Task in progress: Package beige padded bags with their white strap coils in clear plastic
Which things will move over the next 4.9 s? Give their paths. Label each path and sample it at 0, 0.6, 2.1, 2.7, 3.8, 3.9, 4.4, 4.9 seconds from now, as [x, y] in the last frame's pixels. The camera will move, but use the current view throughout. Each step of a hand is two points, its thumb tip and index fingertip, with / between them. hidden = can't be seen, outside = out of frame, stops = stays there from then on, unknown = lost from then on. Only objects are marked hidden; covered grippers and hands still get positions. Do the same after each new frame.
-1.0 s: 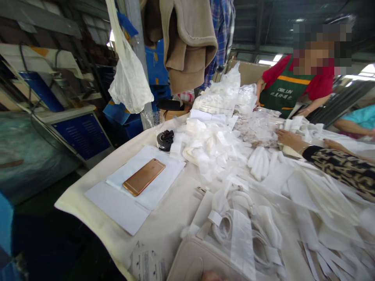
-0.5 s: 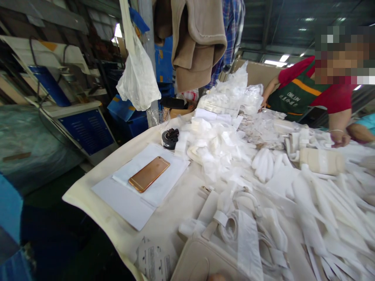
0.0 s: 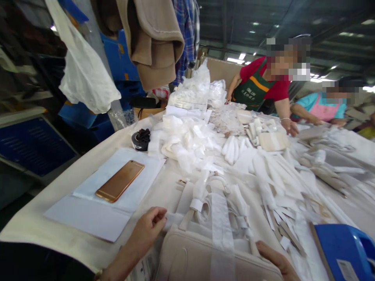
beige padded bag with coiled straps: [216, 250] [217, 254] [213, 262] [211, 266] [211, 254] [212, 253] [213, 254] [214, 249]
left hand: [165, 216]/[166, 214] [167, 218]/[162, 222] [152, 254]/[163, 227] [170, 273]/[166, 230] [169, 251]/[165, 233] [170, 249]/[165, 223] [174, 266]/[200, 247] [186, 261]/[209, 242]
right hand: [252, 262]/[251, 263] [255, 265]/[254, 267] outside/[255, 260] outside/[250, 273] [252, 276]/[249, 278] [252, 275]/[248, 276] [252, 276]/[248, 276] [253, 277]/[247, 271]

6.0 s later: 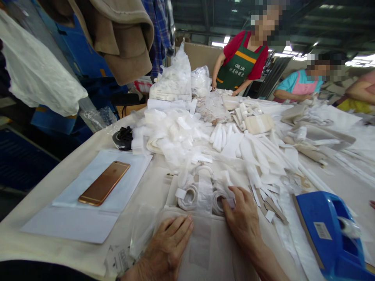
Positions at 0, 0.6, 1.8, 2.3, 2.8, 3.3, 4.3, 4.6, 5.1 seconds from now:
beige padded bag with coiled straps: [202, 229] [200, 228] [204, 231] [203, 233] [203, 235] [203, 233] [203, 239] [205, 238] [203, 242]
translucent white wrapping strip: [204, 209] [202, 205] [204, 216] [203, 213] [203, 217] [203, 216] [203, 222] [203, 216] [203, 215]
left hand: [177, 246]/[195, 226] [180, 245]/[194, 229] [176, 245]/[195, 227] [175, 247]/[196, 227] [197, 214]/[202, 190] [193, 214]/[200, 188] [198, 215]/[208, 206] [197, 241]/[210, 229] [196, 241]/[210, 230]
right hand: [226, 200]/[227, 190] [216, 207]/[199, 199] [213, 246]/[198, 231] [210, 246]/[195, 231] [212, 247]/[196, 232] [213, 248]/[196, 233] [211, 249]/[195, 233] [209, 254]/[194, 234] [208, 259]/[191, 240]

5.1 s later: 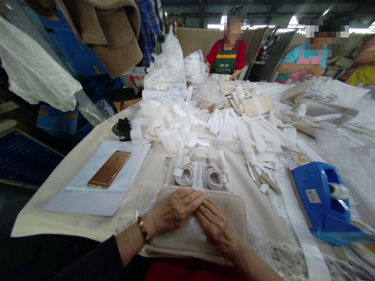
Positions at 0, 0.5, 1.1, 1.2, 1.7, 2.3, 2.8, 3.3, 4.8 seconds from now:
beige padded bag with coiled straps: [198, 207] [199, 210] [199, 212] [200, 211] [199, 210] [200, 207] [203, 202] [213, 200] [208, 189]
translucent white wrapping strip: [199, 187] [200, 216] [206, 251] [211, 263] [207, 264] [210, 274] [205, 265] [200, 268] [202, 269]
left hand: [193, 207]/[205, 198] [197, 220]/[204, 204] [197, 220]/[203, 206] [196, 220]/[203, 205] [194, 240]/[203, 223] [193, 245]/[204, 220] [190, 229]/[199, 220] [192, 214]/[198, 211] [192, 218]/[197, 211]
right hand: [202, 219]/[188, 206] [225, 269]/[210, 257] [212, 274]/[212, 268] [211, 275]/outside [209, 280]/outside outside outside outside [227, 190]/[226, 190]

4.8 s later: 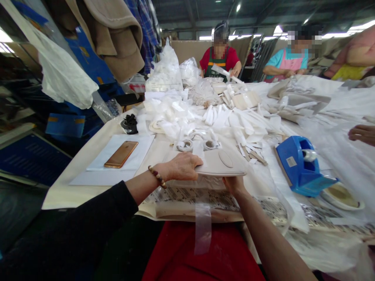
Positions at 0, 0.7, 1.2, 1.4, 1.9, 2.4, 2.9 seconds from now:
beige padded bag with coiled straps: [205, 160] [201, 165] [201, 172] [200, 173] [200, 175] [198, 170] [199, 168]
translucent white wrapping strip: [203, 215] [193, 213] [194, 217] [196, 214] [199, 186] [198, 180] [198, 176]
left hand: [193, 174]/[197, 172] [193, 180]/[197, 177] [196, 193]/[203, 178] [197, 195]/[204, 180] [197, 206]/[203, 182] [202, 199]/[199, 192] [196, 186]/[196, 192]
right hand: [221, 163]/[221, 164] [198, 223]/[188, 216] [203, 221]/[191, 213] [203, 223]/[192, 216] [203, 184]/[199, 192] [198, 164]/[200, 175] [201, 165]/[198, 173]

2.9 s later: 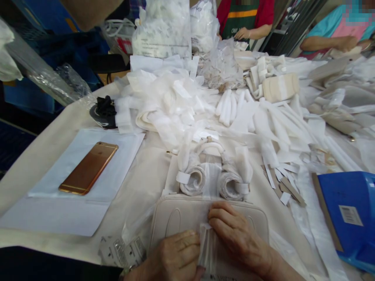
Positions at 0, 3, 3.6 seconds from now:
translucent white wrapping strip: [207, 242] [209, 210] [209, 210]
right hand: [215, 226]/[208, 235] outside unknown

